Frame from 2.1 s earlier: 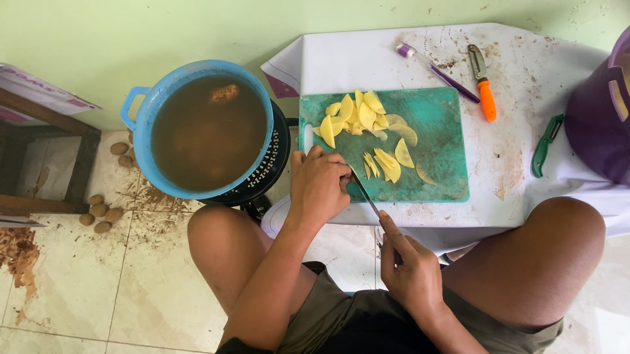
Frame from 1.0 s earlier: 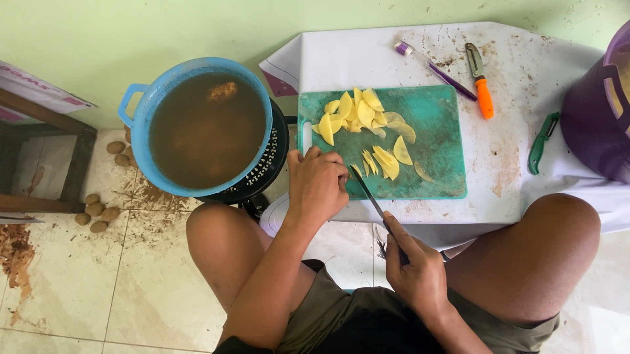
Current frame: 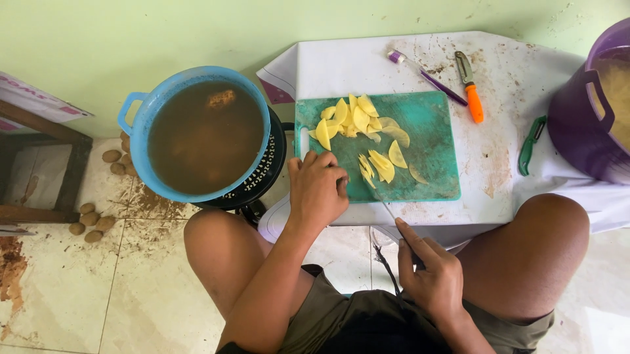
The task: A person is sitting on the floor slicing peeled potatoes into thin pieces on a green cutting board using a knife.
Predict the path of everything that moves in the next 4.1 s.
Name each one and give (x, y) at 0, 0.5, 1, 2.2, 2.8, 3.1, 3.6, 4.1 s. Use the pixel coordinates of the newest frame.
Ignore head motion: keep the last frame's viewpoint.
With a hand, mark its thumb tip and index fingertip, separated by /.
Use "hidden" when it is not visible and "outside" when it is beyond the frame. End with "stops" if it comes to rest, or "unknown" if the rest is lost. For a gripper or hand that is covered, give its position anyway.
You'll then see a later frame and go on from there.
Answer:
black-handled kitchen knife: (393, 216) (414, 204) (419, 211) (456, 198) (449, 202) (421, 206) (400, 205) (389, 203)
half-moon potato slice: hidden hidden hidden hidden (368, 151) (359, 152) (353, 151) (337, 178)
left hand: (339, 182)/(343, 184) (409, 205)/(388, 180) (399, 188)/(380, 163) (365, 176)/(382, 163) (369, 142)/(368, 138) (359, 159)/(358, 143) (347, 152)/(347, 140) (330, 173)/(339, 150)
right hand: (406, 247)/(401, 222) (426, 229)/(416, 206) (437, 237)/(425, 216) (460, 224)/(460, 201) (452, 227)/(457, 203) (427, 233)/(429, 207) (416, 232)/(407, 211) (405, 225)/(396, 204)

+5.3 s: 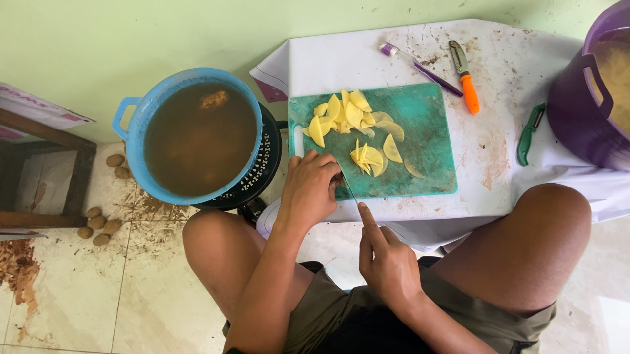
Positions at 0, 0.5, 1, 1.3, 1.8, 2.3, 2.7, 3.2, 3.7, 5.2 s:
black-handled kitchen knife: (357, 203) (359, 205) (369, 195) (357, 200) (351, 195) (369, 202) (354, 203) (357, 205) (357, 201) (351, 199)
right hand: (371, 237)/(364, 203) (374, 242)/(368, 207) (376, 225)/(374, 194) (368, 233)/(364, 199) (361, 226)/(351, 193) (378, 236)/(375, 202) (366, 237)/(360, 203) (370, 242)/(363, 205) (369, 235)/(364, 198) (365, 232)/(359, 197)

